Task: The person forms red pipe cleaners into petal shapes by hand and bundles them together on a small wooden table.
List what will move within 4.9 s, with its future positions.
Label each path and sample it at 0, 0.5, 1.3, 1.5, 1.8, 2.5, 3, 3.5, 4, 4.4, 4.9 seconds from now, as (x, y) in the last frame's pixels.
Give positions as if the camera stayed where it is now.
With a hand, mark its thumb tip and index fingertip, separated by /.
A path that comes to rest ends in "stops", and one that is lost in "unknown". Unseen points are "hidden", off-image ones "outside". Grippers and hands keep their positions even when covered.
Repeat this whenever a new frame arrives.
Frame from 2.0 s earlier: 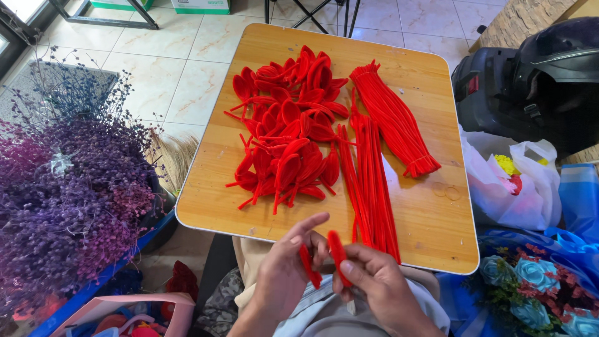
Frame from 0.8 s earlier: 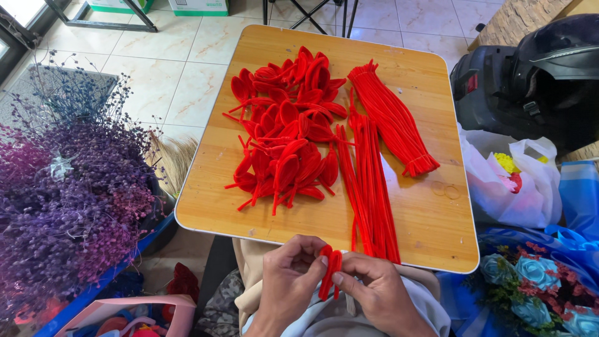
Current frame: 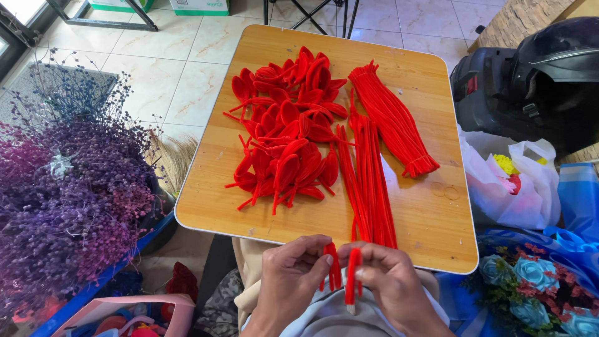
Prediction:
folded red pipe cleaner bundle (petal): (334, 266) (333, 275) (326, 267) (326, 266) (325, 266) (327, 260) (322, 258) (329, 276) (341, 285) (316, 285) (330, 309)
long red pipe cleaner: hidden hidden hidden (362, 221) (364, 193) (406, 202) (401, 202) (310, 255) (330, 256) (335, 262) (358, 241)
left hand: (328, 256)/(331, 245) (331, 260)/(334, 256) (315, 245)/(311, 235) (316, 245)/(314, 241) (314, 244)/(313, 241) (314, 241)/(310, 236) (307, 238)/(304, 233) (314, 245)/(316, 242) (334, 260)/(334, 252) (321, 253)/(330, 256) (348, 276)/(347, 287)
right hand: (356, 274)/(342, 259) (332, 272)/(336, 266) (353, 221)/(354, 214) (355, 208)/(361, 202) (367, 203)/(364, 197) (404, 181)/(396, 174) (401, 193)/(399, 198) (340, 269)/(337, 273) (341, 262)/(338, 266) (369, 272)/(355, 266) (362, 262)/(353, 265)

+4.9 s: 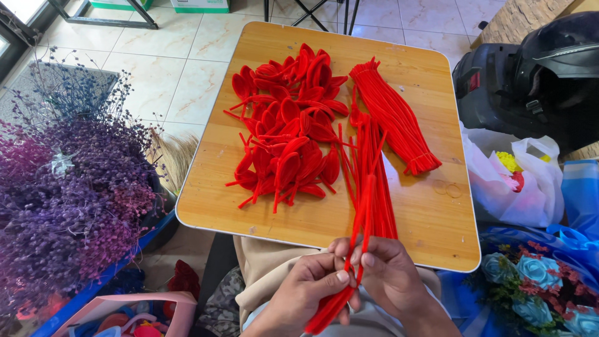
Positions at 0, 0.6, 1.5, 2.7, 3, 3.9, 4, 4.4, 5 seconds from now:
folded red pipe cleaner bundle (petal): (331, 307) (349, 288) (345, 283) (337, 309) (330, 319) (322, 278) (320, 268) (306, 258) (325, 281)
long red pipe cleaner: (360, 239) (381, 239) (381, 254) (369, 252) (358, 263) (313, 245) (305, 239) (286, 233) (319, 250)
left hand: (350, 274)/(349, 284) (351, 275)/(364, 296) (346, 271)/(344, 298) (353, 283)/(356, 314) (349, 296)/(344, 307) (321, 253)/(323, 262) (314, 245)/(313, 256) (295, 237)/(299, 244) (331, 266)/(329, 268)
right hand: (365, 259)/(355, 263) (386, 260)/(370, 262) (378, 275)/(361, 260) (354, 277)/(353, 278) (347, 292)/(348, 292) (362, 255)/(362, 254) (356, 261)/(356, 259) (338, 278)/(336, 274) (338, 271)/(325, 260)

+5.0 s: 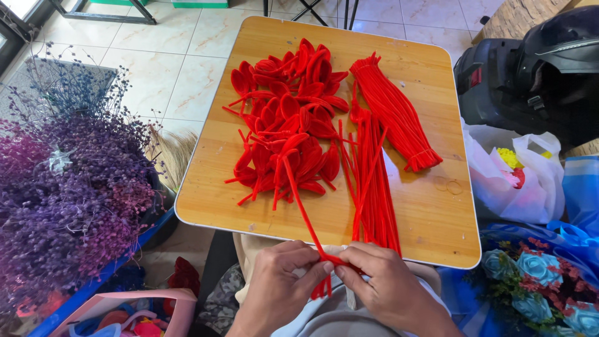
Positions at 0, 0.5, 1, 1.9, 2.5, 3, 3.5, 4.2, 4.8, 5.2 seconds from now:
folded red pipe cleaner bundle (petal): (324, 279) (323, 283) (337, 272) (346, 271) (336, 268) (333, 267) (333, 269) (337, 254) (347, 267) (332, 271)
long red pipe cleaner: (318, 248) (319, 248) (316, 246) (310, 249) (311, 228) (302, 239) (300, 234) hidden hidden hidden
left hand: (330, 264)/(327, 266) (332, 264)/(323, 275) (337, 262)/(329, 273) (324, 271)/(325, 268) (327, 251)/(322, 259) (333, 257)/(327, 264) (333, 249)/(327, 264) (308, 241)/(314, 238) (343, 268)/(341, 265) (337, 265)/(327, 284)
right hand: (337, 269)/(324, 258) (335, 273)/(348, 286) (338, 272)/(338, 279) (344, 280)/(359, 294) (325, 277)/(317, 283) (325, 275)/(329, 288) (329, 282)/(334, 306) (338, 265)/(353, 288) (335, 279)/(324, 269) (329, 288)/(331, 300)

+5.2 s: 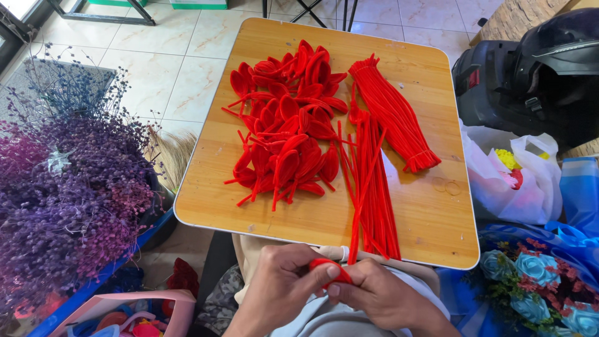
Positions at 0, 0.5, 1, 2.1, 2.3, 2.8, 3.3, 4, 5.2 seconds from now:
folded red pipe cleaner bundle (petal): (330, 271) (325, 262) (326, 274) (324, 273) (325, 281) (315, 277) (313, 274) (313, 275) (326, 270)
left hand: (336, 265)/(325, 284) (309, 242)/(320, 259) (312, 263)/(320, 257) (326, 276)/(322, 288) (333, 282)/(326, 295) (330, 277)/(325, 290) (328, 271)/(331, 282) (326, 271)/(328, 281) (322, 272)/(314, 287)
right hand: (328, 289)/(330, 300) (342, 268)/(347, 292) (341, 281)/(351, 300) (337, 282)/(322, 274) (340, 282)/(327, 272) (332, 288)/(326, 270) (332, 281)/(327, 264) (331, 279)/(328, 265) (344, 282)/(342, 254)

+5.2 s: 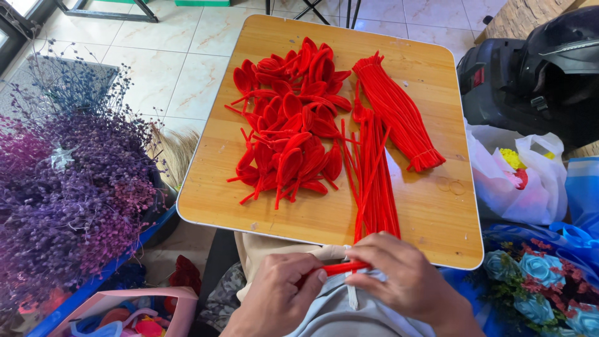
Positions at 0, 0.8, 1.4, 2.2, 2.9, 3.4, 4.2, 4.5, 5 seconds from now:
folded red pipe cleaner bundle (petal): (329, 270) (351, 286) (333, 268) (332, 276) (317, 272) (315, 279) (313, 274) (316, 284) (309, 256)
left hand: (325, 271)/(317, 286) (343, 287)/(333, 297) (326, 271)/(333, 258) (333, 279)/(333, 275) (327, 273)/(339, 267) (330, 278)/(333, 283) (326, 274)/(322, 292) (333, 287)/(316, 302) (323, 261)/(305, 218)
right hand: (348, 281)/(346, 253) (353, 283)/(358, 283) (335, 300)/(345, 303) (338, 281)/(346, 288) (340, 262)/(335, 250) (333, 278)/(334, 271) (336, 279)/(333, 267) (339, 282)/(340, 282) (336, 270)/(343, 288)

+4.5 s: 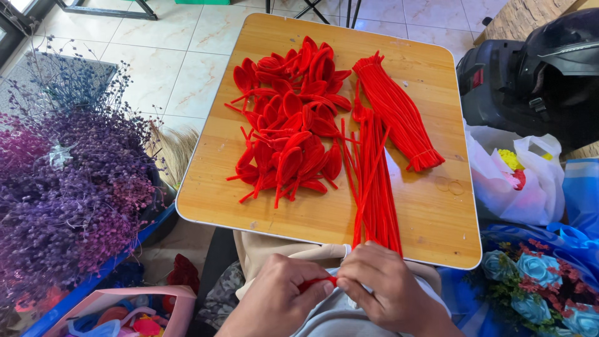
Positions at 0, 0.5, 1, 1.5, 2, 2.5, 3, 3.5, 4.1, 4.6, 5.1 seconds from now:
folded red pipe cleaner bundle (petal): (316, 283) (309, 255) (329, 264) (328, 269) (328, 263) (332, 268) (332, 267) (333, 267) (329, 280) (329, 266) (331, 293)
left hand: (333, 285)/(315, 300) (323, 260)/(305, 217) (327, 260)/(333, 245) (332, 258)/(334, 254) (326, 245)/(323, 259) (334, 251)/(330, 259) (320, 268)/(318, 281) (327, 269)/(345, 262) (333, 262)/(329, 272) (336, 255)/(341, 251) (351, 277)/(352, 300)
right hand: (339, 281)/(340, 281) (336, 269)/(342, 287) (333, 268)/(327, 279) (322, 281)/(322, 294) (326, 277)/(320, 290) (330, 273)/(337, 290) (335, 274)/(340, 291) (337, 269)/(333, 262) (341, 270)/(341, 276) (341, 259)/(346, 269) (354, 280)/(331, 266)

